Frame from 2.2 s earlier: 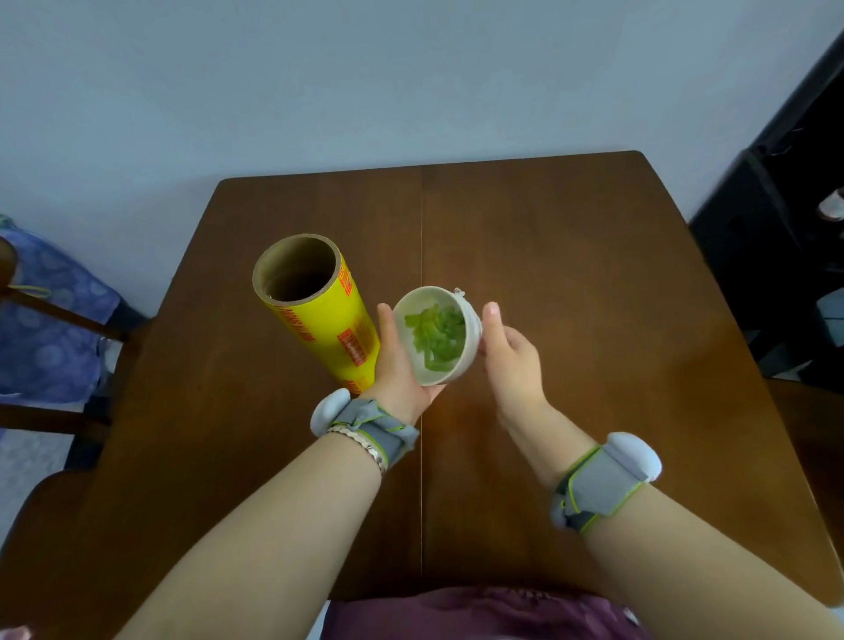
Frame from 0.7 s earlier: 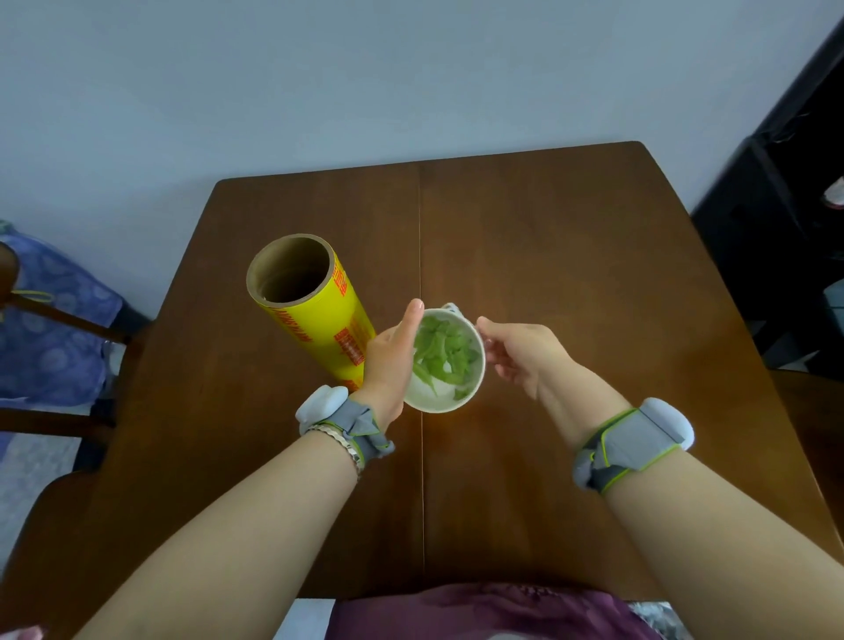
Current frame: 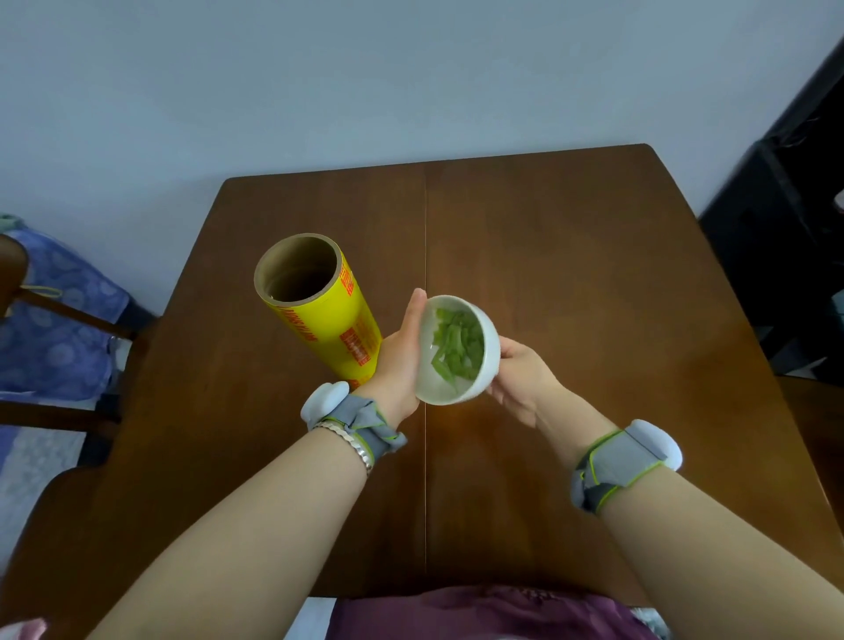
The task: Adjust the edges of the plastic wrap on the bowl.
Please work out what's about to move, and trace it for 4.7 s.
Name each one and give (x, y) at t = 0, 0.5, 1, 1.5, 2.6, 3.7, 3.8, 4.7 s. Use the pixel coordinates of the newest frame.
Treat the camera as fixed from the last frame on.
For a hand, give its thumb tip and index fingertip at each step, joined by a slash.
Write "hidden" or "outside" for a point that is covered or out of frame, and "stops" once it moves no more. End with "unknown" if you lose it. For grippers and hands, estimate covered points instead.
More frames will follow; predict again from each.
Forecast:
white bowl of greens covered in plastic wrap: (456, 350) (472, 328) (445, 336) (438, 344) (458, 334) (423, 344) (423, 344) (445, 343)
left hand: (427, 285)/(451, 322) (431, 286)/(450, 322) (399, 295)/(448, 309) (401, 301)/(451, 322) (415, 296)/(462, 325) (397, 307)/(437, 333) (396, 307)/(436, 333) (409, 296)/(454, 317)
right hand: (472, 369)/(455, 344) (486, 314)/(473, 341) (482, 302)/(466, 322) (499, 315)/(485, 339) (470, 319)/(465, 343) (479, 338)/(465, 349) (484, 338)/(475, 351) (466, 350)/(462, 345)

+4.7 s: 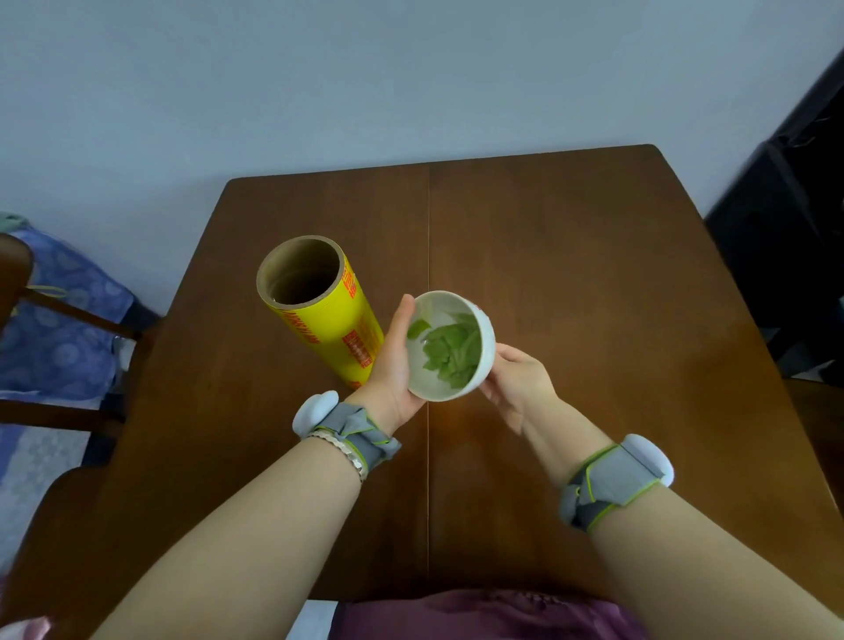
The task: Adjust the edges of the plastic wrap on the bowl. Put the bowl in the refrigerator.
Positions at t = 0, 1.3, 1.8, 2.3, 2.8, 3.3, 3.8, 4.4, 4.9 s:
white bowl of greens covered in plastic wrap: (448, 346) (440, 358) (447, 371) (460, 366) (447, 344) (448, 346) (514, 344) outside hidden
left hand: (412, 298)/(457, 319) (410, 309)/(436, 328) (416, 320)/(449, 338) (430, 317)/(467, 338) (407, 310)/(444, 326) (416, 305)/(446, 326) (510, 279)/(511, 315) unknown
right hand: (469, 353)/(466, 347) (492, 334)/(483, 346) (495, 330)/(491, 351) (481, 333)/(472, 347) (498, 350)/(482, 351) (485, 331)/(476, 349) (577, 368)/(573, 390) unknown

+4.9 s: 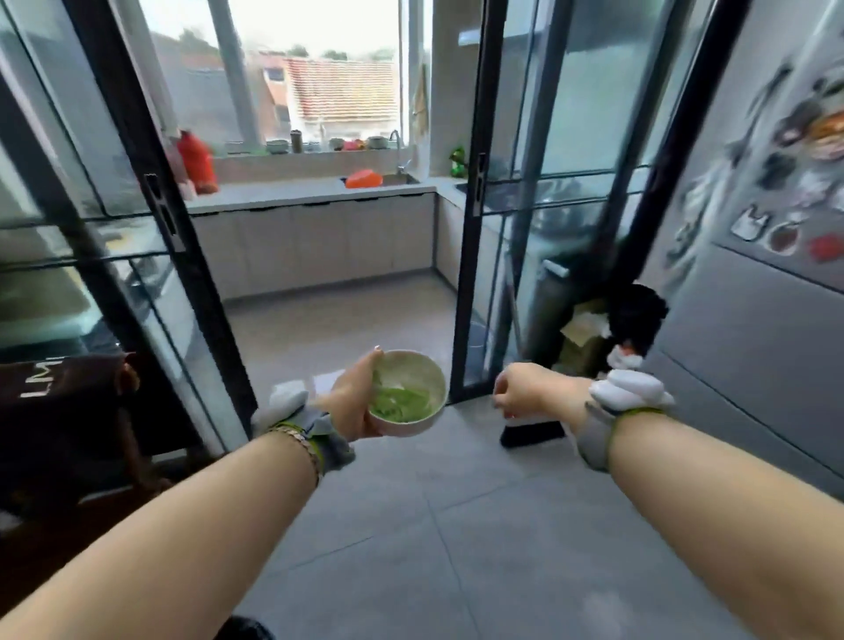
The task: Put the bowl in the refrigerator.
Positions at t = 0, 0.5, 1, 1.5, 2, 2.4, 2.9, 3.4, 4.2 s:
white bowl of greens covered in plastic wrap: (405, 392) (624, 273) (680, 220) (673, 203) (650, 215) (638, 232) (654, 240) (692, 234) (789, 162)
gray refrigerator door with magnets: (795, 165) (795, 165) (795, 165) (812, 112) (828, 130) outside outside outside outside
left hand: (389, 346)/(397, 376) (617, 247)/(617, 263) (678, 198)/(677, 212) (673, 185)/(671, 197) (652, 193)/(647, 210) (643, 201)/(636, 228) (663, 207)/(658, 227) (699, 199)/(695, 219) (779, 143)/(789, 154)
right hand: (500, 397)/(502, 412) (694, 293)/(696, 309) (740, 223)/(739, 232) (719, 198)/(720, 203) (717, 185)/(722, 186) (673, 225)/(693, 217) (736, 222)/(755, 213) (752, 199)/(763, 190) (837, 175)/(833, 184)

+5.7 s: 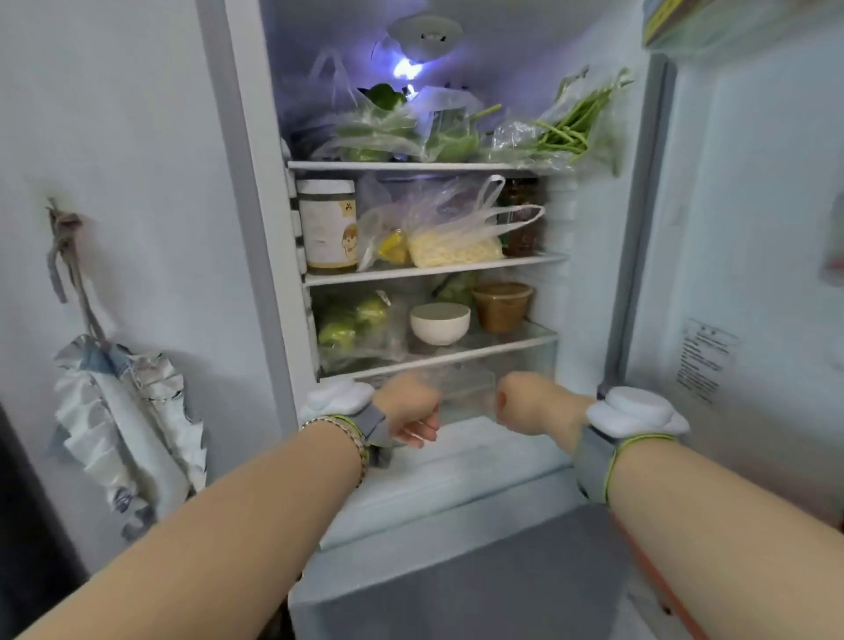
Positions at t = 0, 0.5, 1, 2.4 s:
gray refrigerator door with magnets: (752, 290) (752, 290) (732, 290) (505, 261)
left hand: (436, 403)/(439, 415) outside unknown
right hand: (505, 408)/(505, 413) outside unknown

